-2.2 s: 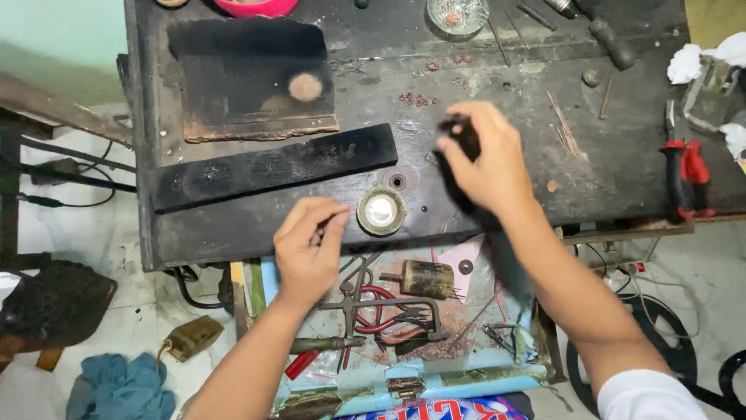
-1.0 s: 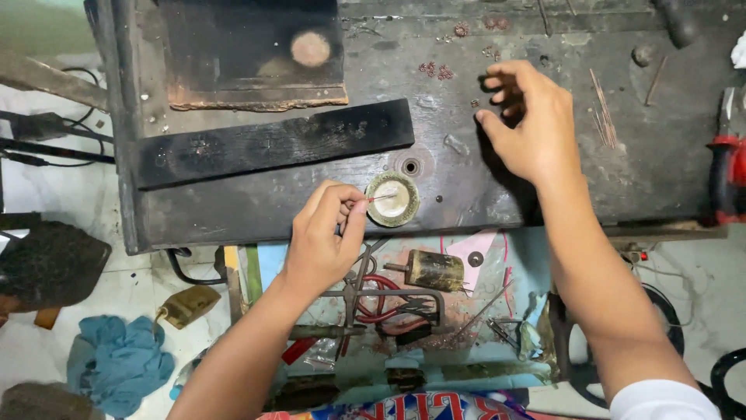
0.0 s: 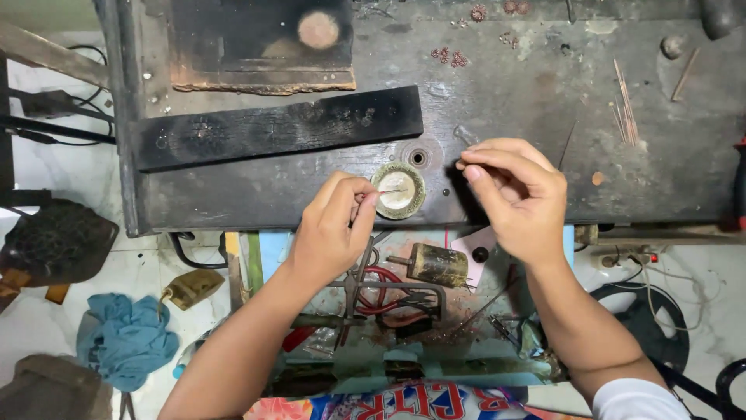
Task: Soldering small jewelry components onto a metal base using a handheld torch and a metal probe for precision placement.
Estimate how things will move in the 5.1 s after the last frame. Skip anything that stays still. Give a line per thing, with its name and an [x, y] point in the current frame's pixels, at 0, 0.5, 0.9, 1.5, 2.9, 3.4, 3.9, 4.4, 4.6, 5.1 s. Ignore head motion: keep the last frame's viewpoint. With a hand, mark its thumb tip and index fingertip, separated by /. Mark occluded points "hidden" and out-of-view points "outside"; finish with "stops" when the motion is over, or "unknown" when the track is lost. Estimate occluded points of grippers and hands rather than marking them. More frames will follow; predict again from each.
thin red-handled applicator: [382, 191] [385, 193] [385, 192] [386, 195] [397, 206] [398, 206] [400, 206] [384, 196] [384, 192] [390, 198]
small copper jewelry piece: [462, 165] [455, 166] [450, 169] [439, 183] [434, 198] stops
left hand: [375, 194]/[375, 194] [373, 198]/[374, 198] [376, 196]/[376, 198] [378, 199]/[376, 199] [391, 210]/[390, 209] [392, 209]/[391, 209] [392, 214]/[391, 209] [378, 199]/[376, 199] stops
right hand: [471, 166]/[467, 157] [459, 171]/[461, 162] [455, 174]/[454, 163] [442, 188]/[440, 175] [437, 204]/[438, 193] [438, 204]/[438, 193] [440, 205]/[438, 192] [441, 199]/[439, 186] [441, 197]/[438, 186] [436, 200]/[437, 191]

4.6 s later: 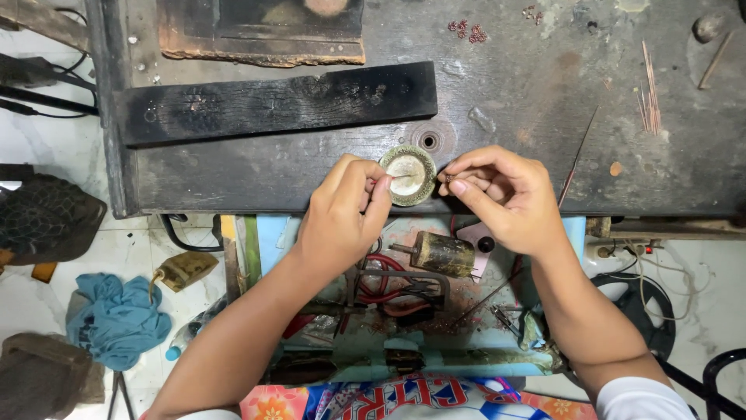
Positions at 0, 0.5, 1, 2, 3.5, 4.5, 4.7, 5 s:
thin red-handled applicator: [393, 176] [400, 182] [409, 192] [410, 192] [404, 189] [409, 193] [410, 194] [395, 180]
left hand: [385, 180]/[381, 181] [386, 182]/[384, 187] [399, 196]/[401, 196] [403, 197]/[403, 197] [390, 191]/[392, 193] [402, 197]/[401, 195] [404, 197]/[403, 194] [385, 183]/[383, 184]

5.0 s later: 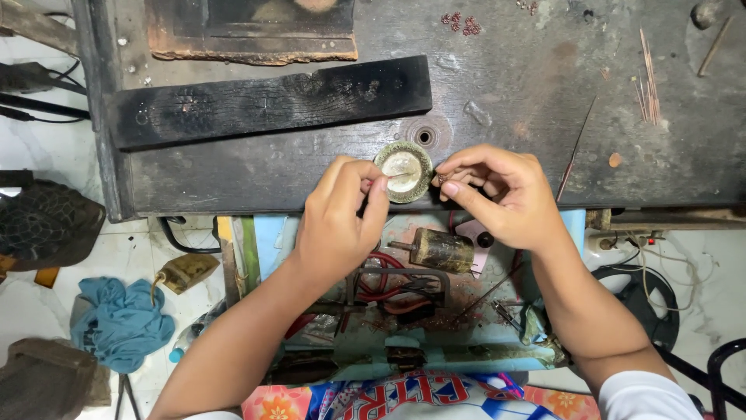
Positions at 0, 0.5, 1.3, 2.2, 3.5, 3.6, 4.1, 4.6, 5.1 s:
thin red-handled applicator: [390, 176] [390, 179] [404, 190] [406, 192] [397, 186] [399, 189] [405, 192] stops
left hand: [380, 180]/[378, 181] [381, 180]/[379, 182] [395, 191]/[397, 191] [400, 196]/[399, 193] [386, 187]/[386, 189] [390, 195]/[390, 194] [400, 196]/[399, 191] stops

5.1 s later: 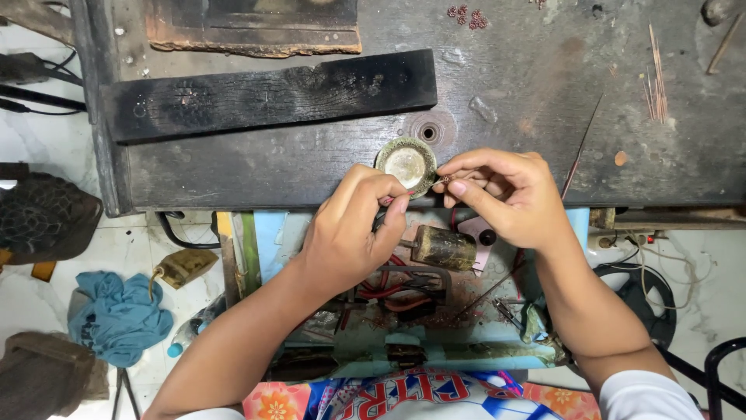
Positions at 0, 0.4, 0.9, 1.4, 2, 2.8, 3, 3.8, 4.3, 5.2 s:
small round flux dish: [406, 166] [406, 166] [406, 166] [406, 166] [406, 166] [406, 166] [406, 166] [406, 166] [406, 168] [530, 124]
thin red-handled applicator: [410, 192] [411, 193] [411, 193] [407, 195] [406, 194] [390, 180] [385, 181] [387, 185] [389, 185] [516, 128]
small copper jewelry piece: [445, 180] [444, 180] [445, 180] [446, 180] [446, 180] [445, 168] [428, 133] [396, 95] [376, 74] [376, 74]
left hand: [402, 197]/[402, 194] [401, 196]/[403, 195] [400, 198]/[402, 197] [398, 197]/[399, 196] [394, 197]/[396, 196] [389, 184]/[381, 176] [383, 179]/[371, 172] [378, 178]/[366, 170] [366, 171]/[356, 166] [360, 379]/[354, 356]
right hand: [451, 183]/[444, 174] [448, 181]/[439, 176] [450, 181]/[442, 176] [451, 182]/[442, 177] [450, 186]/[446, 172] [449, 178]/[447, 160] [434, 141]/[432, 124] [376, 88]/[379, 76] [404, 212]/[409, 135] [513, 154]/[558, 94]

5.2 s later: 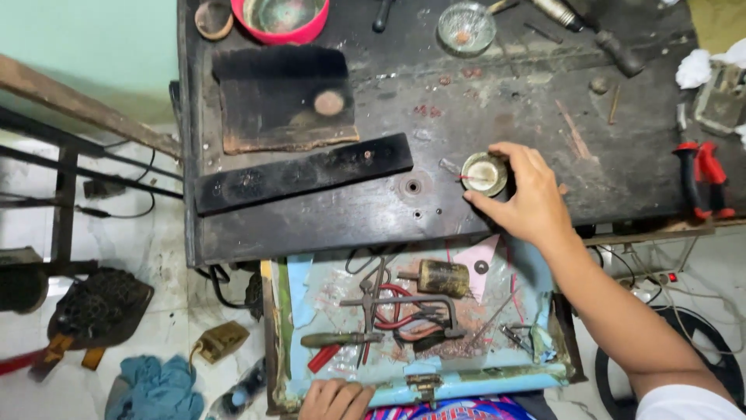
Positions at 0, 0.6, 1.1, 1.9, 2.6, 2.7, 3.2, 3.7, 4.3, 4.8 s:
light blue tool drawer: [417, 324] [407, 278] [409, 277] [421, 279] [422, 278] [421, 279] [418, 277] [410, 274] stops
handheld gas torch: hidden hidden hidden [106, 191] [186, 273] [235, 265] [299, 283] [376, 235] [428, 240] [419, 255]
red lighter: [324, 356] [324, 356] [324, 356] [324, 356] [324, 356] [324, 356] [324, 356] [328, 317] [333, 268] [387, 214]
left hand: [381, 407]/[375, 388] [360, 314]/[345, 303] [128, 203]/[136, 190] [102, 197]/[127, 203] [245, 324]/[256, 331] [253, 316]/[255, 312] [329, 327]/[339, 332] [335, 277]/[347, 279] [338, 273]/[343, 272] [378, 184]/[401, 222]
right hand: [471, 194]/[491, 151] [398, 307]/[401, 294] [396, 317]/[394, 295] [401, 320]/[401, 300] [403, 320]/[401, 299] [403, 321]/[401, 301] [397, 311]/[400, 291] [396, 291]/[380, 267] [430, 302]/[443, 257] [417, 326]/[434, 276]

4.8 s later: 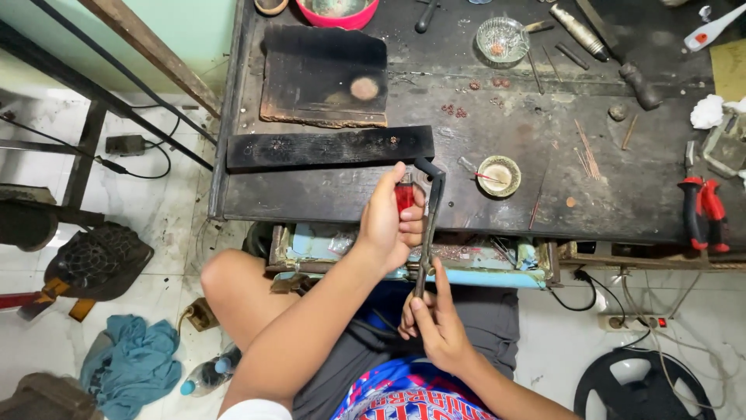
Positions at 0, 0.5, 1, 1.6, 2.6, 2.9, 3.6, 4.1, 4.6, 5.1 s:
light blue tool drawer: [414, 257] [414, 257] [414, 257] [415, 273] stops
handheld gas torch: [428, 239] [418, 238] [347, 216] [369, 216] [367, 199] [375, 205] [356, 196] stops
red lighter: [404, 195] [368, 218] [332, 242] hidden hidden hidden hidden hidden hidden hidden
left hand: [401, 165]/[417, 202] [387, 237]/[376, 256] [344, 256]/[329, 222] [358, 260]/[357, 231] [355, 248]/[356, 220] [358, 255]/[363, 227] [344, 248]/[348, 218] stops
right hand: [415, 306]/[439, 261] [402, 299]/[424, 252] [379, 306]/[379, 256] [410, 313]/[409, 291] [441, 231]/[441, 231] stops

